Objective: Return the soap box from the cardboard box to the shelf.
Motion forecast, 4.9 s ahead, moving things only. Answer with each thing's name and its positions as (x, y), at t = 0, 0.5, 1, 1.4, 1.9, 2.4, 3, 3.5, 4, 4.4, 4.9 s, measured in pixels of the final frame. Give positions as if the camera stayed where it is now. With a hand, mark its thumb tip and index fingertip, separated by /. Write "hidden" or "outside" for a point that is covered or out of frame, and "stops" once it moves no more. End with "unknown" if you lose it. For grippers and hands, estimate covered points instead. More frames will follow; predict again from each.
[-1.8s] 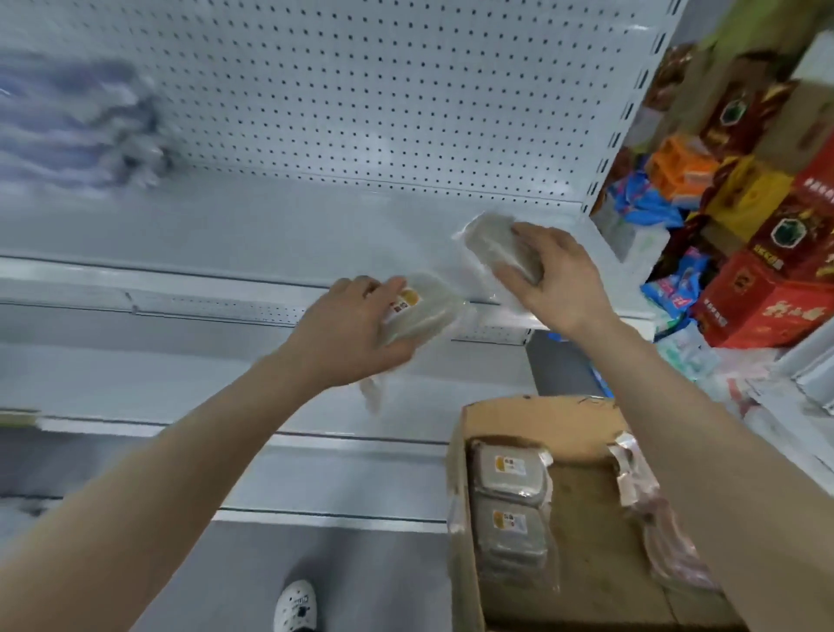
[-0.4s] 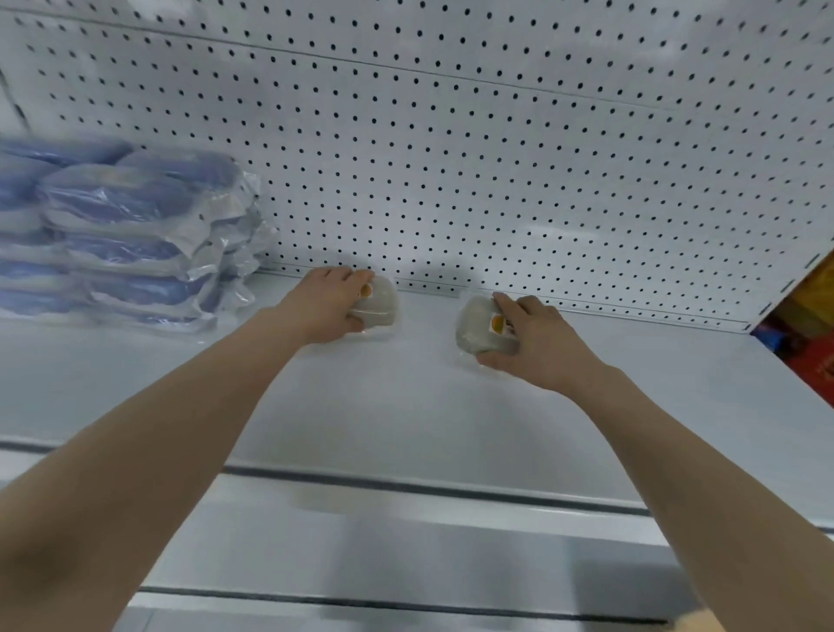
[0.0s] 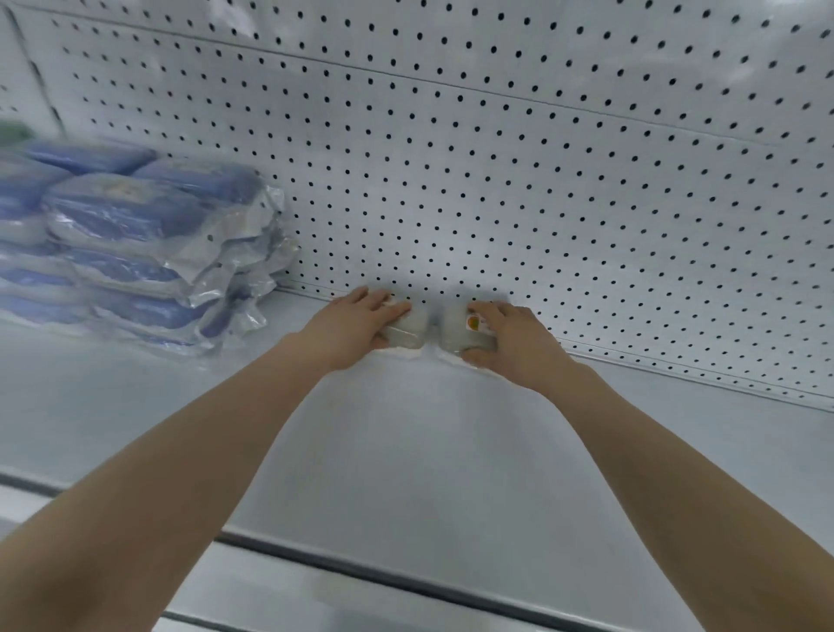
gray wrapped soap box: outside outside outside outside outside outside outside outside (576, 581) (654, 612) (589, 535)
gray wrapped soap box: outside outside outside outside outside outside outside outside outside outside (753, 563)
left hand: (387, 334)/(405, 298) (390, 332)/(399, 297) (439, 420)/(450, 385) outside/(646, 584) outside outside outside outside (607, 609)/(554, 525) (597, 614)/(599, 539) (571, 566)/(574, 466)
right hand: (463, 354)/(472, 313) (462, 344)/(469, 324) (540, 440)/(552, 401) outside outside outside outside outside outside/(799, 586) outside/(758, 546) (696, 563)/(698, 481)

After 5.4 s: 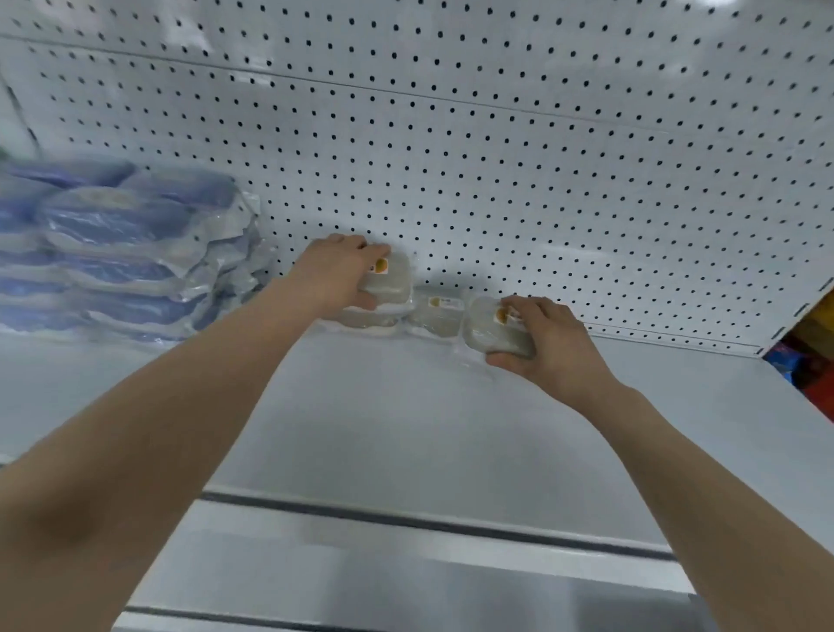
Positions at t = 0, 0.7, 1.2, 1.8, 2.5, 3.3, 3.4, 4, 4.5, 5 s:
gray wrapped soap box: (378, 278) (377, 281) (372, 279) (374, 295) stops
gray wrapped soap box: (498, 327) (435, 287) (441, 285) (450, 296) stops
gray wrapped soap box: outside outside outside outside outside outside outside outside outside (455, 384)
gray wrapped soap box: outside outside outside outside outside outside outside outside outside (650, 444)
left hand: (375, 302)/(385, 250) (368, 312)/(371, 270) (389, 292)/(386, 274) (626, 467)/(608, 425) outside outside outside outside outside (437, 408)/(422, 321)
right hand: (489, 362)/(502, 312) (433, 305)/(442, 280) (451, 307)/(453, 281) (716, 490)/(703, 432) outside outside outside outside outside (617, 459)/(625, 384)

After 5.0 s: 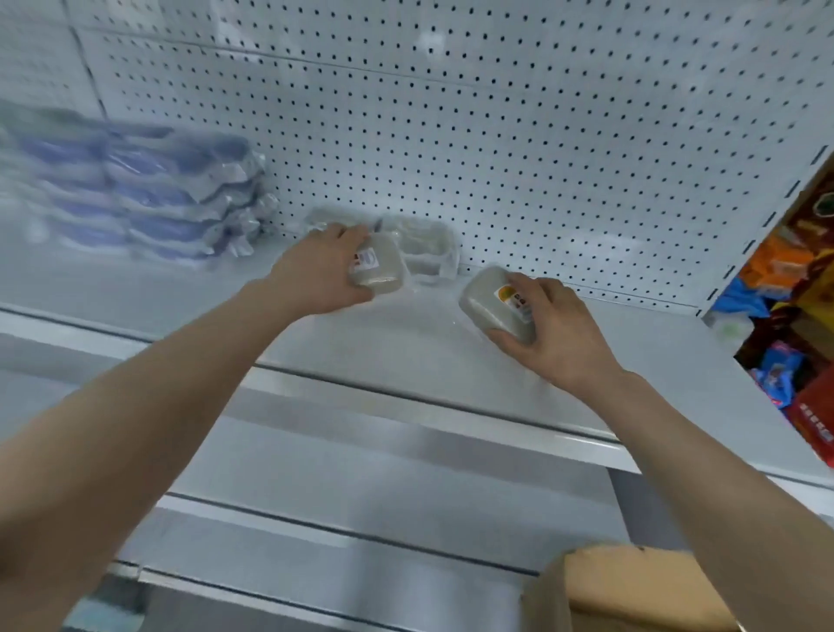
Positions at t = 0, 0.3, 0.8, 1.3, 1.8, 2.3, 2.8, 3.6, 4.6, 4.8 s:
gray wrapped soap box: (371, 263) (349, 197) (355, 204) (351, 204) (345, 203) stops
gray wrapped soap box: (499, 305) (450, 254) (410, 210) (402, 209) (409, 210) (418, 213) stops
pink wrapped soap box: outside outside outside outside outside outside outside outside (753, 549) (689, 434)
pink wrapped soap box: outside outside outside outside outside outside outside outside outside (830, 426)
left hand: (369, 295)/(364, 233) (341, 217)/(348, 169) (341, 211)/(354, 188) (346, 211)/(350, 195) (358, 218)/(364, 195) (540, 333)/(543, 310) outside/(779, 620) outside outside/(738, 503) (749, 493)/(666, 395)
right hand: (493, 332)/(512, 285) (444, 279)/(458, 233) (407, 226)/(408, 191) (406, 212)/(405, 202) (425, 214)/(432, 202) (638, 367)/(636, 339) outside outside outside outside

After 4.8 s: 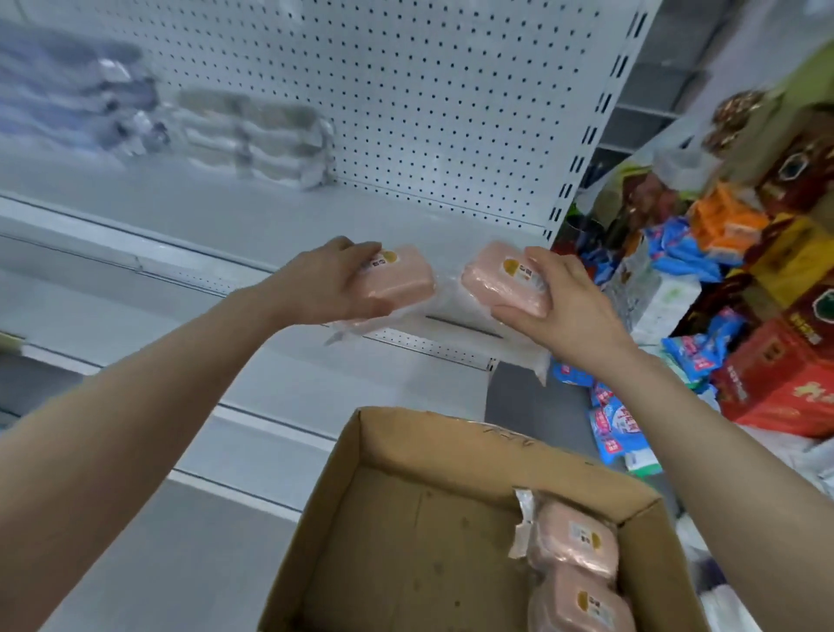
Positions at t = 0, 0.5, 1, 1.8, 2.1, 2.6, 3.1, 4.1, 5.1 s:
pink wrapped soap box: (391, 278) (395, 205) (412, 203) (405, 202) stops
pink wrapped soap box: (507, 279) (477, 221) (464, 216) stops
pink wrapped soap box: (575, 541) (575, 541) (575, 541) (575, 541) (575, 541) (575, 541) (561, 529) (441, 448) (405, 162)
pink wrapped soap box: (585, 607) (585, 607) (585, 607) (585, 607) (585, 607) (585, 607) (580, 606) (535, 439) (471, 198)
left hand: (391, 306)/(382, 247) (388, 221)/(398, 187) (399, 219)/(410, 190) (411, 225)/(423, 196) (471, 280)/(481, 254) (557, 530)/(571, 496) (547, 556)/(563, 500) (438, 480)/(432, 412) (398, 182)/(414, 155)
right hand: (496, 310)/(528, 251) (463, 233)/(491, 200) (458, 222)/(465, 212) (477, 231)/(490, 224) (556, 308)/(568, 283) (611, 626)/(609, 576) outside/(603, 584) (525, 469)/(553, 404) (472, 233)/(492, 197)

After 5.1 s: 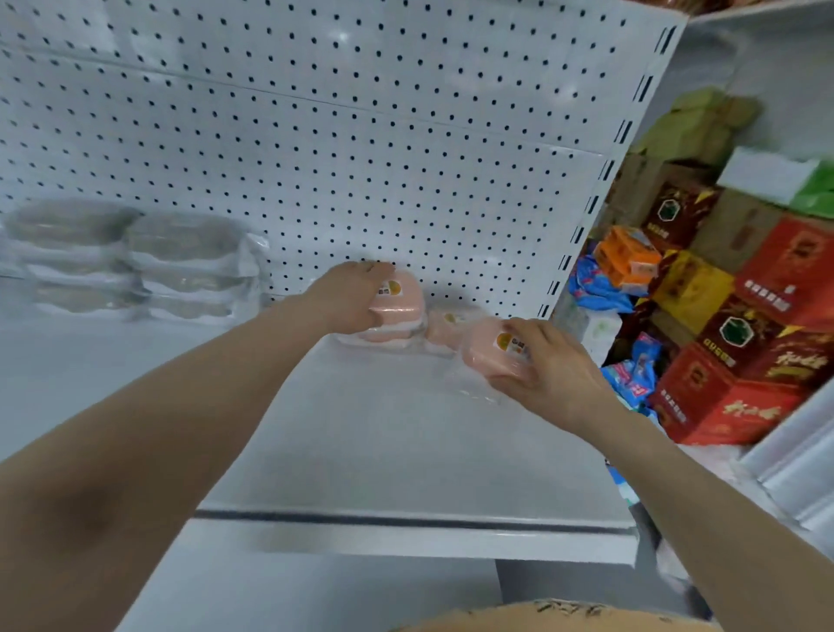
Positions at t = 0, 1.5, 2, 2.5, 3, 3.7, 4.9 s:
pink wrapped soap box: (498, 348) (464, 301) (456, 310) stops
left hand: (376, 314)/(390, 276) (423, 338)/(428, 312) (627, 586)/(627, 540) outside outside outside outside/(423, 631)
right hand: (494, 380)/(506, 328) (505, 345)/(504, 319) outside/(765, 627) outside outside outside outside/(593, 572)

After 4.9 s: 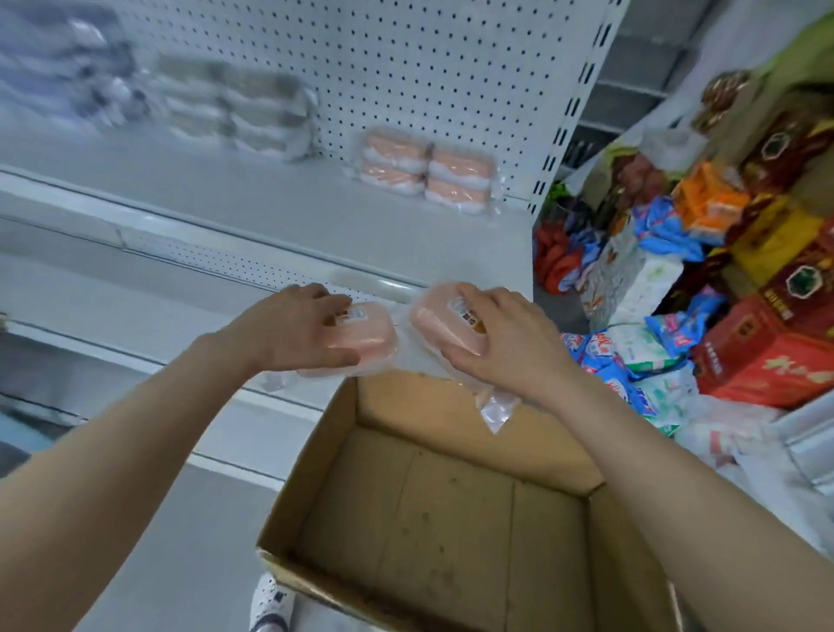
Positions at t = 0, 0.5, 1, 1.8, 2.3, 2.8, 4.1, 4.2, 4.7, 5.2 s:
gray wrapped soap box: (266, 89) (266, 89) (266, 89) (266, 89) (266, 89) (266, 89) (250, 81) (244, 77) (237, 74) (226, 66)
pink wrapped soap box: (352, 335) (382, 137) (409, 124) (407, 123) (404, 123) (400, 122) (362, 103) stops
pink wrapped soap box: (451, 321) (461, 187) (469, 118) (454, 130) (451, 132) (448, 130) (386, 92) stops
left hand: (361, 360)/(352, 305) (373, 159)/(376, 114) (397, 137)/(405, 119) (394, 122)/(404, 112) (394, 140)/(406, 112) (390, 139)/(405, 114) (191, 101)/(194, 61) (197, 102)/(199, 61) (205, 114)/(207, 68) (190, 103)/(194, 60)
right hand: (447, 347)/(461, 289) (452, 211)/(474, 168) (465, 142)/(476, 101) (465, 143)/(469, 130) (451, 163)/(465, 125) (444, 162)/(461, 125) (251, 101)/(262, 78) (246, 93)/(258, 73) (247, 95)/(261, 75) (240, 89)/(264, 79)

